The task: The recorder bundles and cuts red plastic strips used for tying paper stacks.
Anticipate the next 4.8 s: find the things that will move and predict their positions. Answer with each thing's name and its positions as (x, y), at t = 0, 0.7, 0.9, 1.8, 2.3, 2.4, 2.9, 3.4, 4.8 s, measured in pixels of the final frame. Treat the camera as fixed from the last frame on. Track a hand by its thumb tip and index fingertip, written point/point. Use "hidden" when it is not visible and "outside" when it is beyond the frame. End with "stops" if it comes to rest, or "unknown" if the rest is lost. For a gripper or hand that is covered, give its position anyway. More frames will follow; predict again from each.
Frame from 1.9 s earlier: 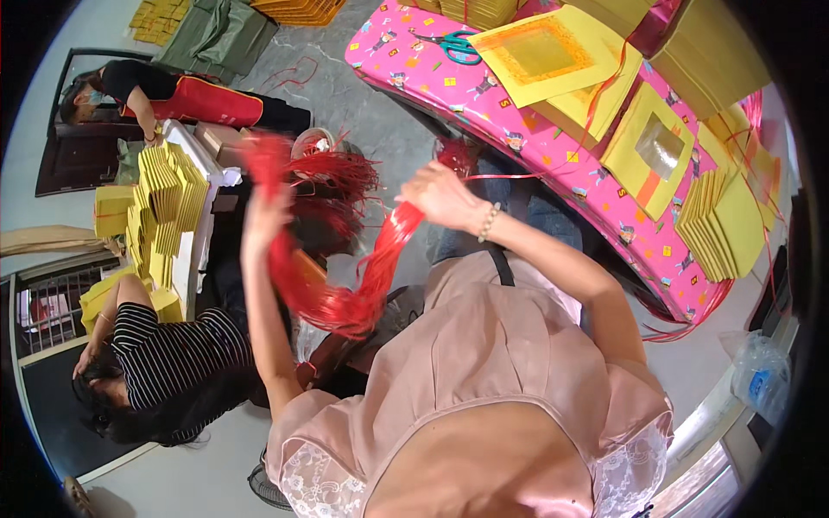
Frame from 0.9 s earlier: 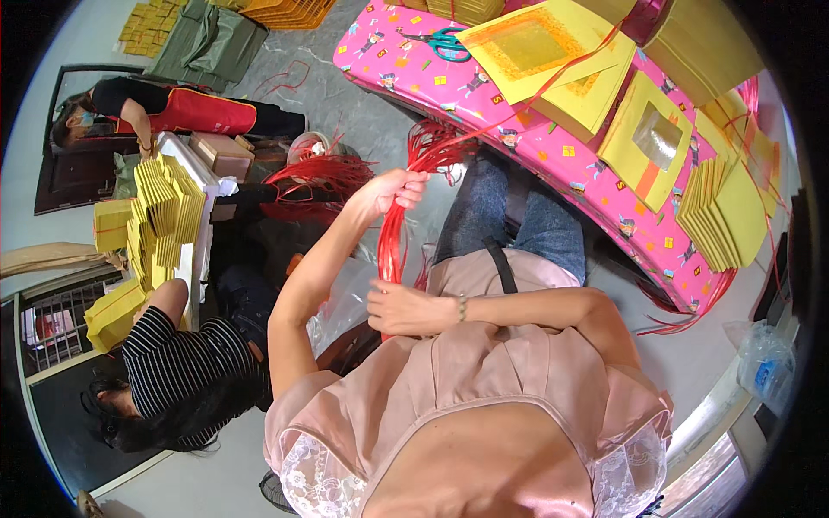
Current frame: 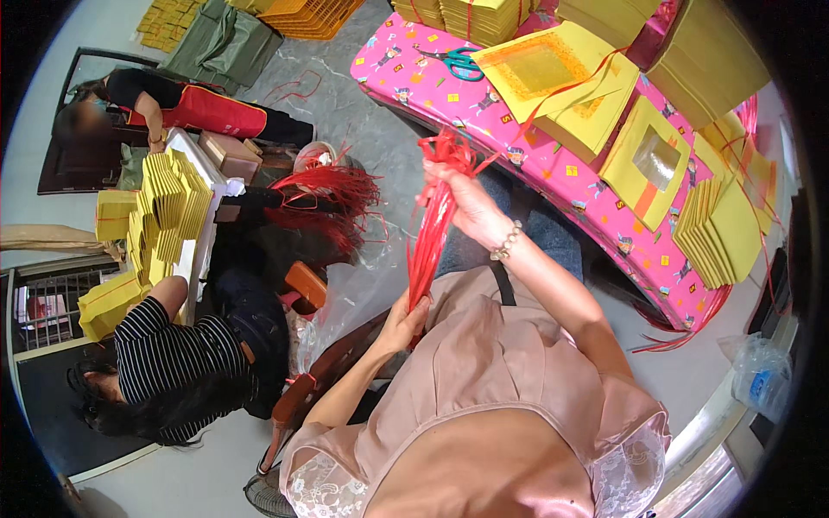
bundle of red plastic strips: (431, 233) (458, 213) (454, 202) (463, 174) (298, 180) (313, 227) (314, 265) (430, 212) (382, 167)
left hand: (428, 301)/(431, 301) (477, 235)/(479, 230) (466, 218)/(467, 228) (484, 205)/(486, 178) (307, 150)/(343, 180) (185, 197)/(214, 219) (99, 356)/(114, 369) (401, 201)/(421, 228) (384, 54)/(390, 58)
right hand: (429, 162)/(433, 170) (448, 176)/(449, 183) (452, 197)/(457, 167) (488, 143)/(460, 140) (408, 249)/(400, 192) (399, 242)/(393, 221) (451, 203)/(452, 200) (396, 250)/(404, 246) (413, 291)/(418, 288)

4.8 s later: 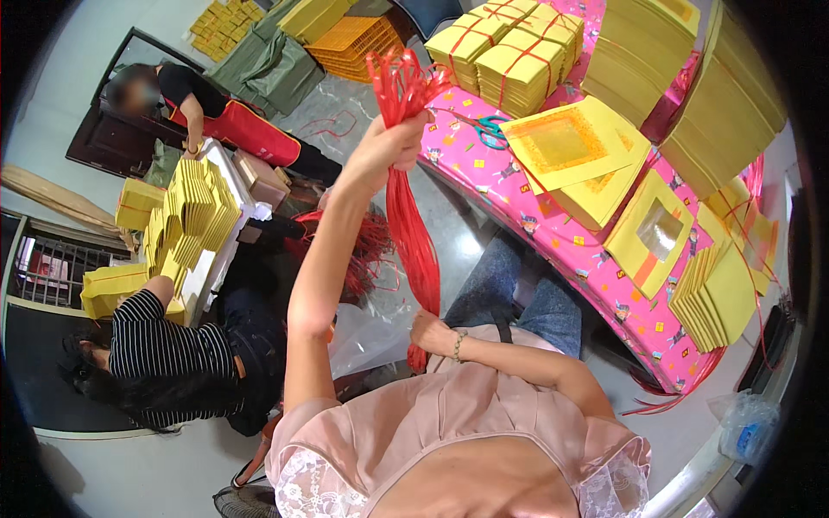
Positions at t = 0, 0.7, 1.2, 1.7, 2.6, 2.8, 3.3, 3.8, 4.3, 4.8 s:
bundle of red plastic strips: (407, 220) (473, 171) (513, 198) (377, 227) (414, 313) (449, 277) (417, 296) (396, 227) (419, 194) (425, 208)
left hand: (425, 118)/(429, 122) (489, 191)/(493, 179) (523, 227)/(533, 222) (311, 138)/(324, 165) (411, 255)/(411, 257) (448, 291)/(446, 305) (451, 234)/(453, 237) (397, 120)/(403, 123) (439, 90)/(440, 104) (458, 144)/(458, 154)
right hand: (418, 340)/(422, 337) (524, 159)/(514, 145) (549, 158)/(520, 148) (425, 272)/(428, 251) (406, 296)/(418, 292) (406, 308)/(407, 306) (377, 391)/(380, 385) (408, 362)/(410, 357) (422, 341)/(422, 336) (508, 104)/(503, 97)

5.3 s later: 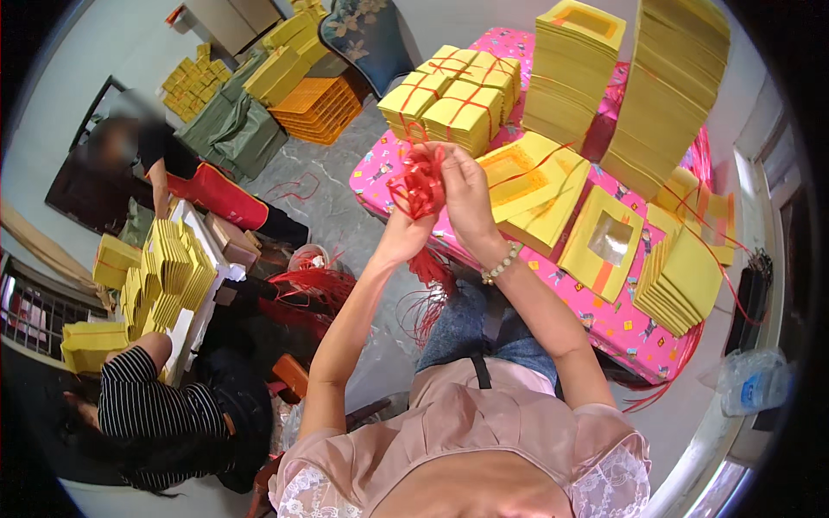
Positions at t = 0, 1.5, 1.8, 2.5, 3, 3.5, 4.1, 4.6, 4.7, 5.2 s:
bundle of red plastic strips: (420, 197) (419, 312) (416, 322) (352, 305) (365, 277) (368, 278) (423, 221) (376, 246) (303, 285) (326, 339)
left hand: (436, 208)/(441, 197) (378, 301)/(386, 310) (415, 339)/(416, 338) (338, 237)/(345, 242) (380, 185)/(370, 200) (389, 209)/(375, 230) (424, 235)/(431, 212) (253, 195)/(280, 205) (139, 296)/(147, 295) (203, 302)/(211, 308)
right hand: (441, 150)/(421, 147) (382, 340)/(391, 335) (373, 357)/(377, 354) (386, 422)/(389, 419) (397, 392)/(398, 388) (437, 211)/(441, 187) (419, 208)/(416, 181) (400, 279)/(400, 266) (425, 290)/(419, 281) (434, 300)/(433, 290)

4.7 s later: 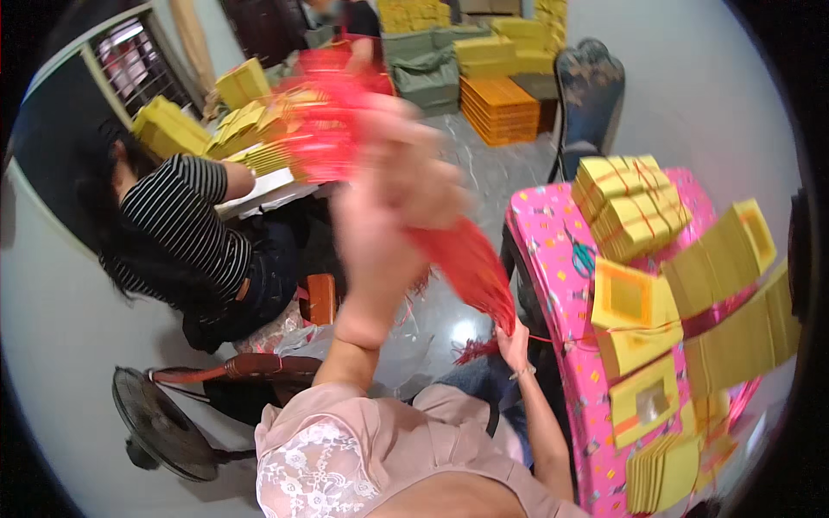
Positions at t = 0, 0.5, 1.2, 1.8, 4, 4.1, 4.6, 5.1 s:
bundle of red plastic strips: (447, 249) (410, 302) (491, 340) (467, 278) (387, 291) (387, 294) (412, 362) (483, 341)
left hand: (359, 132)/(384, 142) (341, 184)/(341, 194) (495, 346)/(489, 351) (516, 218)/(517, 221) (142, 127)/(146, 173) (112, 145)/(123, 188) (435, 302)/(437, 249) (475, 329)/(454, 352)
right hand: (500, 327)/(503, 316) (500, 339)/(507, 332) (429, 344)/(433, 345) (384, 387)/(391, 384) (468, 343)/(474, 335) (470, 345)/(476, 338) (458, 339)/(463, 341) (440, 345)/(443, 345)

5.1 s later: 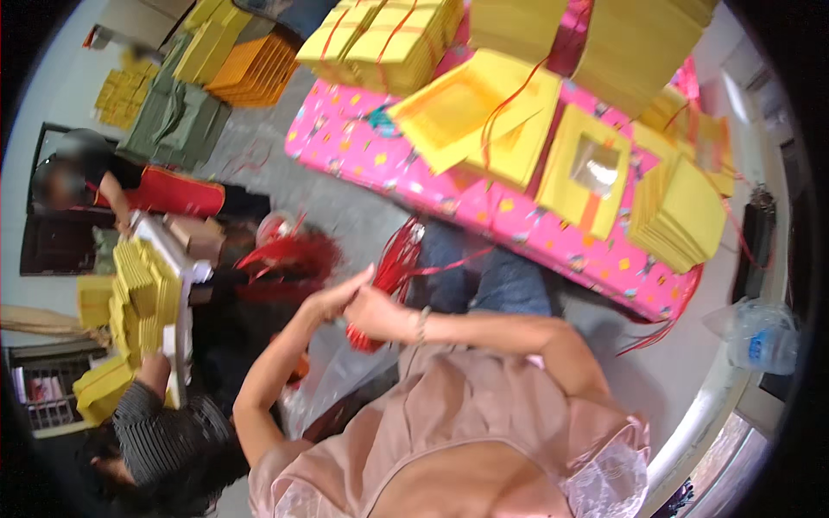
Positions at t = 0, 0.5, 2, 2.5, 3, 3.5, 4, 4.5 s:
bundle of red plastic strips: (392, 272) (368, 302) (251, 215) (326, 58) (324, 5) (89, 278) (230, 343) (305, 190)
left hand: (373, 274)/(383, 303) (383, 264)/(386, 265) (249, 116)/(257, 115) (347, 78)/(345, 52) outside unknown
right hand: (364, 315)/(368, 310) (355, 370)/(358, 365) (296, 94)/(287, 60) (312, 46)/(311, 33) outside (352, 183)/(340, 177) (313, 208)/(307, 198) (255, 266)/(262, 261)

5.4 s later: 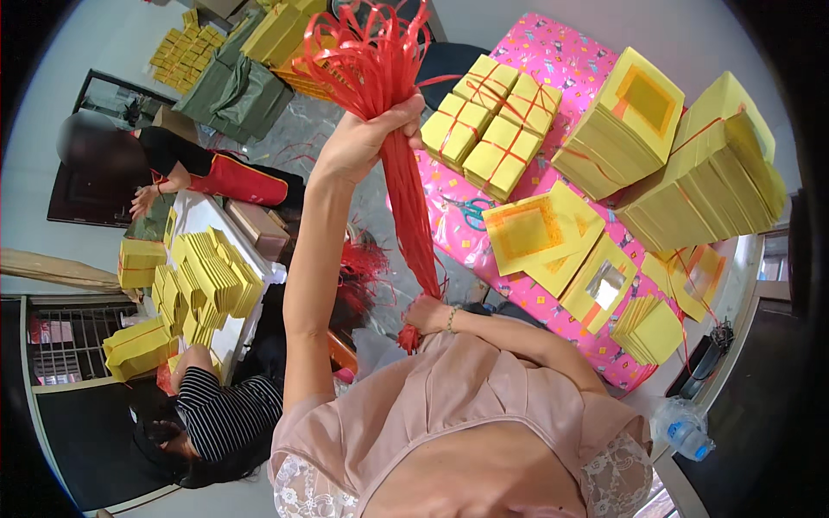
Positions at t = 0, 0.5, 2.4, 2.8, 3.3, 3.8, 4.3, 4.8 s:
bundle of red plastic strips: (404, 188) (388, 208) (322, 288) (419, 276) (421, 305) (415, 307) (389, 253) (425, 229)
left hand: (420, 98)/(417, 107) (411, 128)/(412, 133) (220, 261)/(213, 251) (403, 268)/(408, 281) (455, 291)/(462, 289) (459, 281)/(460, 282) (416, 201)/(414, 201) (456, 167)/(460, 160)
right hand: (421, 326)/(419, 322) (426, 254)/(421, 238) (426, 272)/(430, 268) (388, 298)/(394, 298) (373, 354)/(381, 351) (377, 360)/(382, 356) (388, 353)/(390, 349) (423, 319)/(427, 318)

